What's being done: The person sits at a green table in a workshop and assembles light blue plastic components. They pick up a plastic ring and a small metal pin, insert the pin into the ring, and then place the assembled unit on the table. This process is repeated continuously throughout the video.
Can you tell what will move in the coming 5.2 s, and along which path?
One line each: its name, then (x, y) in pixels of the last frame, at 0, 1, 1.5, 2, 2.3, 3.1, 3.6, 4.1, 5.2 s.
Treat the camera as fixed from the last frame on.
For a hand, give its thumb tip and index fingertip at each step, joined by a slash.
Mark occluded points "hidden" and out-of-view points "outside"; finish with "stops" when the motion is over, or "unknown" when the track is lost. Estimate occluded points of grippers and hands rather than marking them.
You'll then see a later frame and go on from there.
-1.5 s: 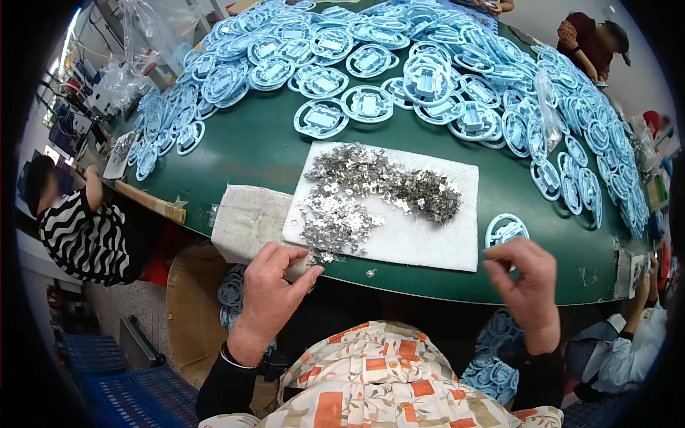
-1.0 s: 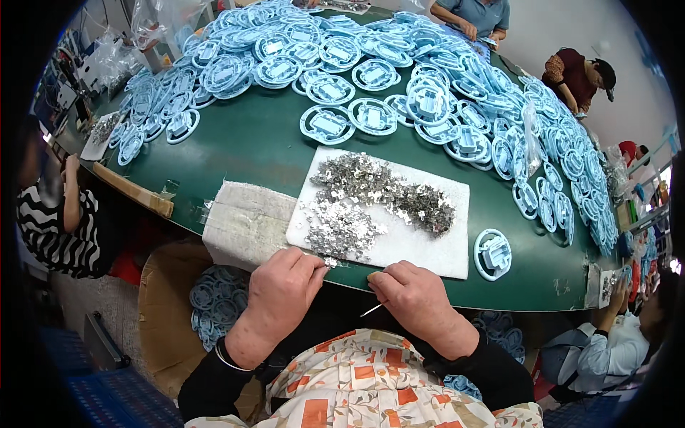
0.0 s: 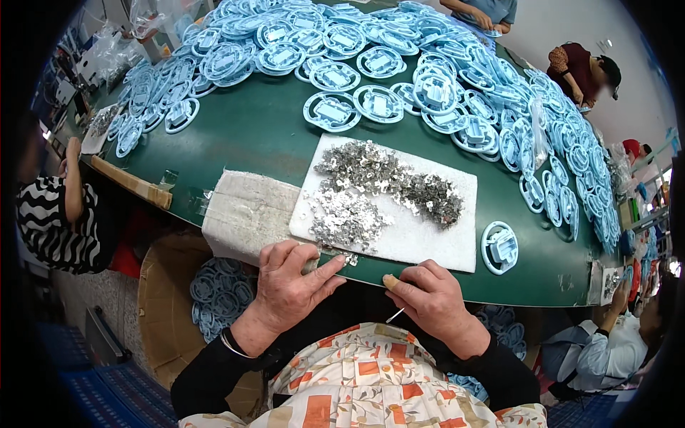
light blue plastic ring housing: (500, 247) (500, 247) (500, 247) (500, 247) (500, 247) (500, 247) (500, 247) (500, 247) (462, 282)
thin metal pick tool: (396, 315) (363, 301) (368, 307) (382, 297) (393, 258) (383, 247) (324, 280) (365, 256) (506, 300)
left hand: (334, 283)/(340, 262) (334, 215)/(338, 202) (336, 286)/(338, 268) (346, 284)/(348, 276) (348, 253)/(349, 246) (330, 232)/(327, 218) (314, 203)/(310, 200) (299, 200)/(308, 195) (459, 270)/(461, 265)
right hand: (396, 295)/(389, 280) (366, 285)/(361, 267) (368, 290)/(363, 270) (378, 275)/(380, 269) (394, 237)/(392, 229) (380, 242)/(384, 235) (342, 264)/(336, 255) (381, 239)/(371, 222) (476, 301)/(492, 260)

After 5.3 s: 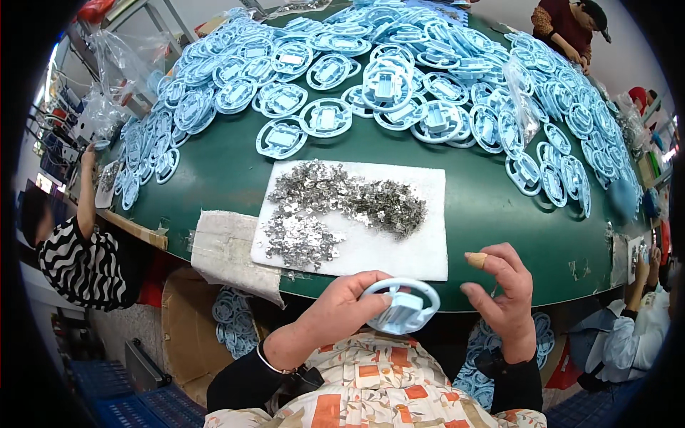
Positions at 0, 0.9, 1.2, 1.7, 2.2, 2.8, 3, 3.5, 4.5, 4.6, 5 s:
light blue plastic ring housing: (400, 306) hidden hidden (288, 306) (284, 259) (354, 315) (354, 315) (381, 301) (373, 286) (371, 276) (372, 262)
thin metal pick tool: (493, 290) (342, 255) (334, 260) (330, 296) (437, 257) (432, 201) (441, 201) (432, 261) (442, 265) stops
small metal contact clip: hidden hidden hidden hidden hidden hidden hidden (399, 249) (420, 285) (414, 286) (400, 286)
left hand: (387, 302)/(402, 293) (305, 289)/(297, 281) (302, 284)/(293, 279) (299, 283)/(292, 279) (291, 233)/(292, 237) (361, 297)/(364, 296) (362, 297)/(365, 295) (392, 259)/(395, 259) (366, 249)/(381, 248) (357, 240)/(375, 238) (349, 235)/(364, 222)
right hand: (461, 288)/(470, 259) (345, 255)/(342, 245) (340, 262)/(337, 252) (340, 286)/(327, 272) (430, 243)/(426, 230) (436, 206)/(435, 199) (437, 205)/(438, 199) (408, 258)/(407, 244) (424, 288)/(424, 283) (421, 291)/(420, 286) (406, 289)/(401, 278)

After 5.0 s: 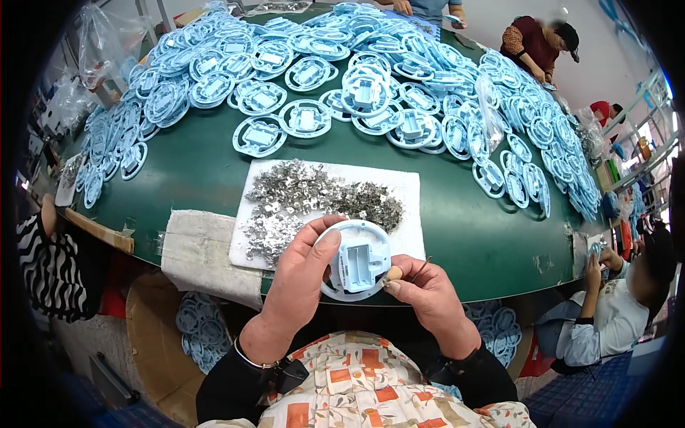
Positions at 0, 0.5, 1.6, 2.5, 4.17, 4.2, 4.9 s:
light blue plastic ring housing: (354, 261) (349, 265) (375, 279) (373, 276) (380, 311) (379, 310) (334, 297)
thin metal pick tool: (426, 261) (441, 267) (427, 282) (408, 302) (429, 263) (432, 261) (385, 257)
small metal contact clip: (382, 282) (398, 277) (399, 270) (385, 262) hidden hidden hidden
left hand: (335, 234)/(345, 221) (336, 257)/(339, 227) (383, 278)/(372, 245) (376, 276)/(365, 245) (375, 294)/(383, 266) (372, 291)/(380, 265) (335, 277)/(364, 283)
right hand: (389, 285)/(382, 275) (404, 281)/(400, 276) (408, 278)/(411, 269) (412, 290)/(399, 264) (405, 275)/(393, 274) (407, 272)/(394, 272) (360, 284)/(364, 268)

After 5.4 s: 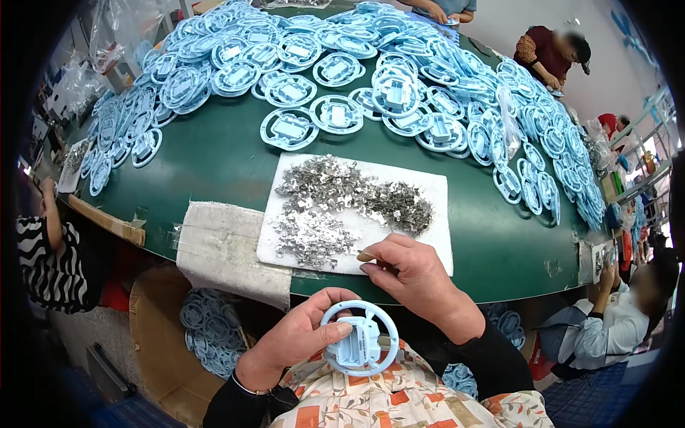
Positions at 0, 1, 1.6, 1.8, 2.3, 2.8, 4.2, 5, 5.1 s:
light blue plastic ring housing: (359, 338) (359, 342) (380, 324) (384, 317) (379, 315) (379, 307) (392, 310) (374, 292) (378, 297)
thin metal pick tool: (377, 264) hidden (408, 264) (425, 257) (407, 284) (388, 308) (412, 270) stops
small metal contact clip: hidden (370, 292) (392, 285) (401, 278) (389, 300) hidden hidden hidden hidden
left hand: (348, 324)/(356, 301) (360, 292)/(373, 298) (389, 291)/(388, 290) (378, 284)/(387, 282) (373, 278)/(384, 274) (370, 270)/(382, 269) (378, 275)/(396, 270) (381, 285)/(404, 272) (381, 284)/(405, 274)
right hand: (367, 272)/(365, 260) (376, 297)/(378, 289) (398, 285)/(400, 287) (408, 280)/(409, 283) (396, 304)/(403, 296) (403, 309)/(390, 285) (416, 285)/(404, 284) (400, 294)/(400, 285) (399, 293)/(400, 285)

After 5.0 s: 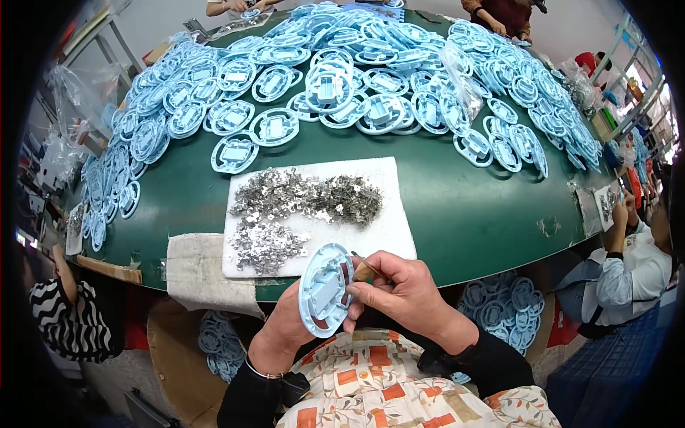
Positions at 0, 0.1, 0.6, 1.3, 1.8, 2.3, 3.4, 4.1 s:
light blue plastic ring housing: (326, 290) (333, 294) (266, 310) (197, 355) (365, 290) (335, 313) (327, 312) (307, 266)
thin metal pick tool: (366, 263) (365, 262) (394, 236) (401, 236) (414, 279) (324, 226) (296, 177) (290, 172)
left hand: (327, 283)/(358, 264) (329, 281)/(360, 267) (242, 291)/(309, 272) (174, 340)/(213, 317) (331, 303)/(326, 266) (327, 296)/(338, 292) (314, 284)/(330, 284) (288, 211)/(302, 219)
right hand: (354, 288)/(355, 279) (354, 287)/(357, 278) (391, 251)/(383, 266) (397, 250)/(390, 264) (384, 306)/(376, 291) (324, 235)/(317, 222) (296, 200)/(301, 204) (292, 191)/(296, 198)

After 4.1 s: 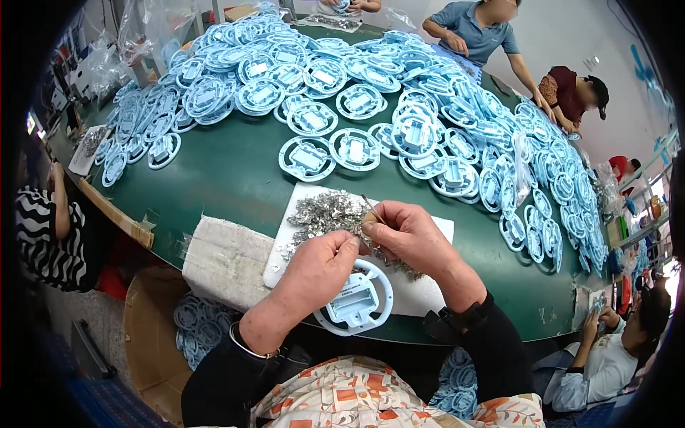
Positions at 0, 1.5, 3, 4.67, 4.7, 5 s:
light blue plastic ring housing: (353, 299) (344, 284) (331, 279) (332, 271) stops
left hand: (355, 242)/(361, 252) (352, 229)/(349, 231) (345, 230)/(342, 236) (345, 219)/(344, 221) stops

